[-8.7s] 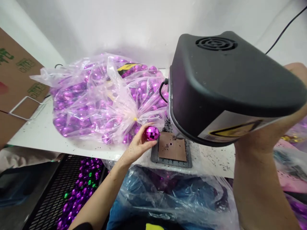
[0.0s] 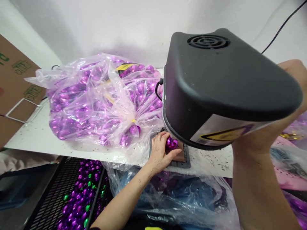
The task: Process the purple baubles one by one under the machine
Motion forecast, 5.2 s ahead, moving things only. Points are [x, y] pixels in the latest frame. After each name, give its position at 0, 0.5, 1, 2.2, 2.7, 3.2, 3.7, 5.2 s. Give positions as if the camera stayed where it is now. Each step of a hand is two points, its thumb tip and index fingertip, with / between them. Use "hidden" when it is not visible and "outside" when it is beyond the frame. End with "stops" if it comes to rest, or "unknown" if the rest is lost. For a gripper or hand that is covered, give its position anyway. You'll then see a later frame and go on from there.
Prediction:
purple faceted bauble: [172, 144] [172, 143] [172, 143] [172, 143] [163, 173] hidden hidden hidden
purple faceted bauble: [135, 130] [135, 130] [135, 130] [135, 130] [135, 130] [148, 137] [164, 144] [172, 143]
left hand: [177, 148]/[174, 137] [176, 148]/[175, 138] [176, 148]/[175, 137] [177, 147]/[174, 138] [149, 143]/[153, 136] [149, 138]/[149, 128] [170, 148]/[168, 137] [179, 147]/[174, 138]
right hand: [269, 71]/[243, 87] [289, 105]/[248, 99] [214, 157]/[227, 154] unknown

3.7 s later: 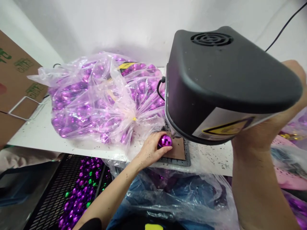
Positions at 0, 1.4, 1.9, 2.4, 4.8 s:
purple faceted bauble: [165, 142] [173, 142] [172, 141] [172, 146] hidden
clear plastic bag of purple baubles: [106, 99] [106, 99] [106, 99] [106, 99] [109, 107]
left hand: [171, 146]/[168, 136] [179, 146]/[174, 137] [179, 146]/[174, 136] [178, 150]/[174, 138] [51, 61]/[51, 68]

